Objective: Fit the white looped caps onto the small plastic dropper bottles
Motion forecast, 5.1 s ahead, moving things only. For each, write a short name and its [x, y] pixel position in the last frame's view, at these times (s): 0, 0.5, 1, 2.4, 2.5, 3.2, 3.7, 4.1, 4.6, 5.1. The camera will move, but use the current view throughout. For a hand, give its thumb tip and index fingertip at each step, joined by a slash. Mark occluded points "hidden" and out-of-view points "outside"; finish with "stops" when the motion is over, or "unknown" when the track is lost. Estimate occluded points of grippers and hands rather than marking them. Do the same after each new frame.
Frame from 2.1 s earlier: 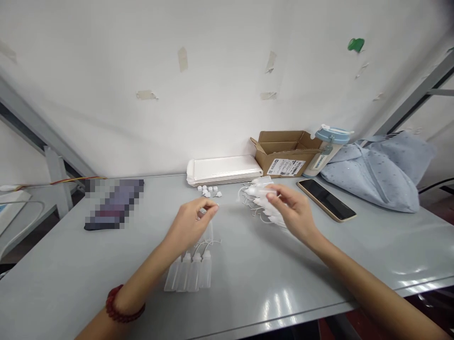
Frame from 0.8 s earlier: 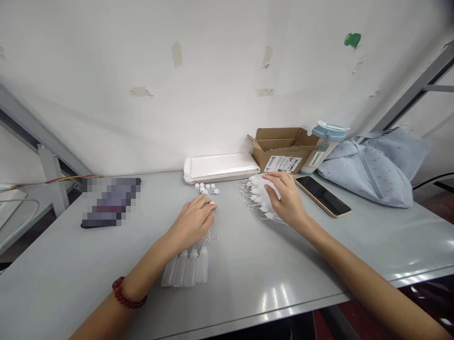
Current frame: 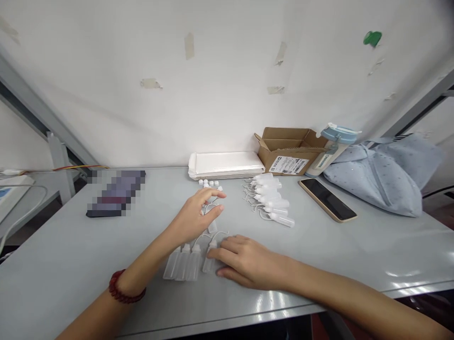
small clear dropper bottle: [209, 259] [219, 259] [230, 232] [241, 231] [241, 228] [245, 223] [248, 228] [248, 228] [248, 227] [252, 225]
small white cap: [216, 199] [216, 199] [225, 213] [232, 229] [233, 227] [235, 220] [236, 226] [237, 225] [238, 224] [241, 224]
left hand: [222, 205]/[225, 199] [222, 197]/[217, 201] [230, 215]/[228, 215] [237, 223]/[233, 231] [237, 224]/[235, 228] [238, 219]/[239, 225] [239, 221]/[237, 236] [240, 220]/[236, 240] [241, 220]/[233, 241] [244, 223]/[244, 236]
right hand: [219, 275]/[210, 260] [218, 278]/[214, 260] [229, 246]/[229, 241] [249, 241]/[239, 246] [248, 239]/[240, 244] [250, 228]/[244, 235] [250, 232]/[247, 233] [249, 233]/[247, 233] [248, 235]/[247, 234] [249, 224]/[255, 223]

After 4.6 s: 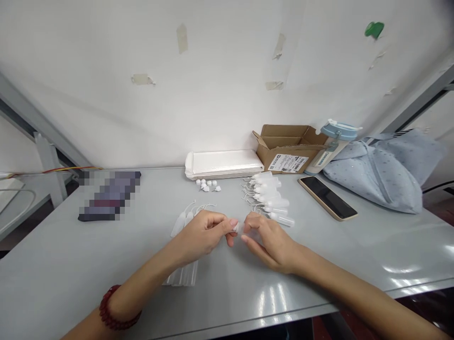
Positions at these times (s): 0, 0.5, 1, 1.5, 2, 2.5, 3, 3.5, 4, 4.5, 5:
small clear dropper bottle: [247, 230] [251, 227] [250, 223] [249, 227] [282, 175] [273, 171] [269, 175] stops
small clear dropper bottle: hidden hidden hidden hidden [209, 222] [209, 222] [209, 222] [208, 223] [227, 217] [223, 219] [217, 222]
small white cap: [236, 227] [240, 225] [238, 225] [239, 227] [270, 171] [262, 171] hidden hidden hidden hidden hidden
small white cap: hidden hidden hidden hidden hidden [228, 185] [225, 191] [198, 195] [203, 207] [202, 208] [209, 210]
left hand: [240, 222]/[231, 244] [243, 225]/[243, 238] [240, 218]/[235, 244] [243, 224]/[236, 245] [217, 189]/[220, 193] [227, 188]/[230, 181] [224, 192]/[227, 195] [200, 196]/[200, 198] [205, 206]/[205, 205] [205, 204]/[203, 205] [210, 208]/[212, 208]
right hand: [247, 238]/[246, 237] [248, 226]/[254, 225] [244, 231]/[245, 217] [246, 229]/[244, 228] [276, 177]/[274, 171] [271, 171]/[265, 168] [277, 169]/[269, 171] [218, 229]/[209, 221] [223, 219]/[223, 221] [220, 226]/[219, 228] [221, 235]/[213, 235]

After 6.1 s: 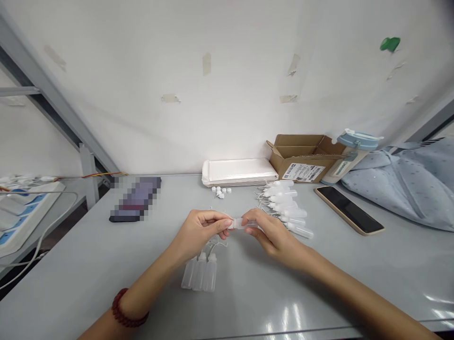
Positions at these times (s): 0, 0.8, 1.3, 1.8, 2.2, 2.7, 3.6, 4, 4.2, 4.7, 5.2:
small clear dropper bottle: [243, 223] [242, 227] [246, 231] [245, 225] [247, 234] [247, 234] [246, 233] [249, 231] [248, 233] [249, 232] [248, 236]
small white cap: [231, 224] [231, 225] [234, 227] [233, 226] [235, 232] stops
left hand: [232, 222]/[234, 225] [233, 224]/[232, 224] [235, 231]/[237, 231] [237, 229]/[239, 239] [239, 233]/[235, 252] [241, 232]/[238, 250] [232, 221]/[242, 236] [238, 227]/[234, 256] [239, 235]/[237, 253] [239, 237]/[243, 242] [241, 234]/[230, 261]
right hand: [249, 228]/[242, 228] [248, 230]/[236, 224] [247, 227]/[236, 224] [248, 227]/[238, 222] [247, 226]/[245, 235] [247, 237]/[244, 233] [249, 233]/[243, 227] [252, 233]/[245, 225] [253, 235]/[243, 231] [251, 231]/[244, 236] [252, 242]/[242, 236]

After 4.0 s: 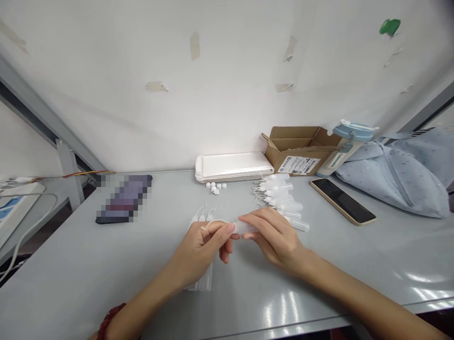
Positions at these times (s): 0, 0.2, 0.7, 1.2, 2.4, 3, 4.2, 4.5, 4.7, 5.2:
small clear dropper bottle: [245, 228] [245, 229] [246, 227] [246, 232] [283, 185] [283, 184] hidden hidden hidden hidden
small clear dropper bottle: hidden hidden hidden hidden [209, 228] [209, 228] [223, 222] [237, 212] [234, 216] [238, 214]
small white cap: [233, 228] [232, 229] [233, 229] [233, 231] [270, 185] [272, 183] hidden hidden hidden hidden
small white cap: hidden hidden hidden hidden hidden [217, 193] [203, 193] [217, 204] [224, 208] [223, 209]
left hand: [233, 225]/[230, 254] [234, 232]/[233, 251] [235, 235]/[239, 240] [237, 232]/[225, 260] [211, 196]/[214, 191] [218, 194]/[218, 194] [203, 198]/[206, 195] [220, 204]/[219, 204] [225, 210]/[226, 206] [227, 210]/[226, 212]
right hand: [248, 230]/[240, 222] [249, 233]/[239, 228] [247, 228]/[241, 234] [248, 240]/[238, 233] [277, 189]/[273, 188] [283, 188]/[278, 183] [226, 230]/[221, 231] [242, 225]/[235, 225] [243, 228]/[234, 228] [247, 225]/[237, 227]

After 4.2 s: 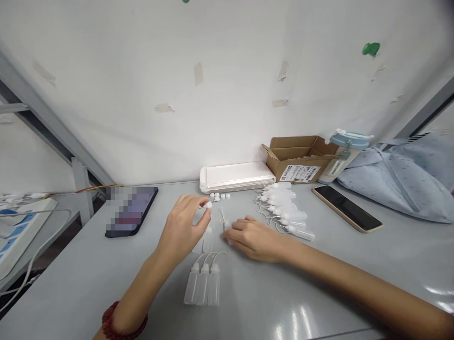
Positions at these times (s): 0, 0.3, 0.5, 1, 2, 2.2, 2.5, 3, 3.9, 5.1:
small clear dropper bottle: [228, 232] [241, 222] [239, 227] [242, 224] [252, 216] [252, 219] [254, 217] [254, 221] [253, 226] [250, 231]
small white cap: [209, 205] [222, 215] [229, 219] [228, 220] [242, 226] [243, 230] [245, 227] [240, 225] [240, 228] [241, 230]
left hand: [208, 209]/[211, 206] [225, 216]/[224, 215] [230, 221]/[230, 217] [232, 221]/[231, 223] [246, 224]/[248, 227] [247, 226]/[250, 230] [248, 226]/[248, 231] [240, 222]/[242, 232] [242, 230]/[242, 250] [241, 225]/[239, 248]
right hand: [231, 241]/[227, 242] [247, 235]/[240, 236] [248, 238]/[239, 239] [252, 235]/[242, 238] [255, 219]/[251, 218] [255, 220]/[253, 220] [258, 216]/[255, 219] [257, 220]/[254, 223] [255, 221]/[255, 230] [253, 223]/[257, 240]

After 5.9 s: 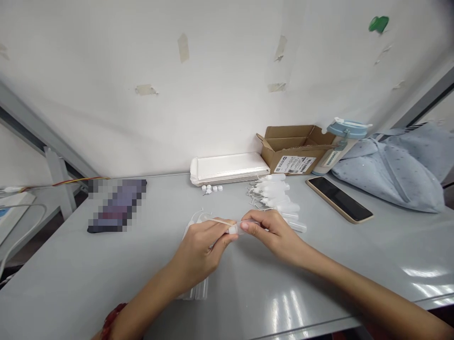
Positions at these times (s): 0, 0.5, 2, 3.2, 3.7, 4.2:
small clear dropper bottle: [245, 227] [254, 206] [278, 191] stops
small clear dropper bottle: [201, 288] [201, 288] [201, 288] [203, 285] [216, 285] [240, 228]
small white cap: [233, 230] [241, 205] hidden hidden hidden hidden
left hand: [232, 233]/[237, 241] [224, 223]/[230, 214] [200, 199]/[202, 198] [208, 202]/[215, 193] [205, 200]/[217, 195] [199, 190]/[212, 195]
right hand: [240, 221]/[245, 238] [250, 202]/[251, 209] [284, 188]/[283, 189] [213, 316]/[202, 283] [215, 313]/[212, 289] [239, 233]/[235, 234]

